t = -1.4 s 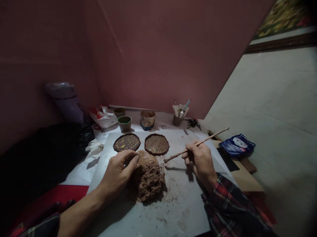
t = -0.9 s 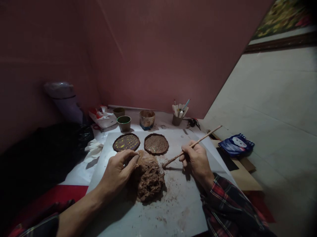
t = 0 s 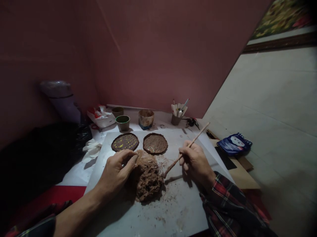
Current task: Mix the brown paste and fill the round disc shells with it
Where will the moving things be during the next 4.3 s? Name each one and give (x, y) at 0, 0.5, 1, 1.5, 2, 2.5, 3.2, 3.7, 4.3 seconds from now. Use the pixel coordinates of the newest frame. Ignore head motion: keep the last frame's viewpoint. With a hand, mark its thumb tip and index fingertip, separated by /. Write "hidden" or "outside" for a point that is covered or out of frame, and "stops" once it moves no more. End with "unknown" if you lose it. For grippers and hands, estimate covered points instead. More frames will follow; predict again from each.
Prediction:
long wooden stirring stick: (187, 149) (187, 148) (184, 149) (183, 151) (185, 152) (179, 152) (183, 151) (191, 153) (183, 150)
right hand: (179, 148)/(185, 151) (179, 148)/(185, 151) (175, 150)/(180, 153) (175, 152)/(180, 154) (178, 150)/(186, 154) (169, 153)/(172, 156) (169, 153)/(174, 159) (172, 151)/(184, 165) (170, 151)/(177, 158)

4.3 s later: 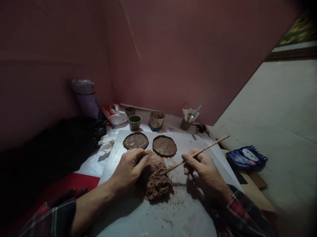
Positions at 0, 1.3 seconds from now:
long wooden stirring stick: (196, 155) (207, 149)
right hand: (183, 154)/(189, 163) (193, 147)/(198, 154)

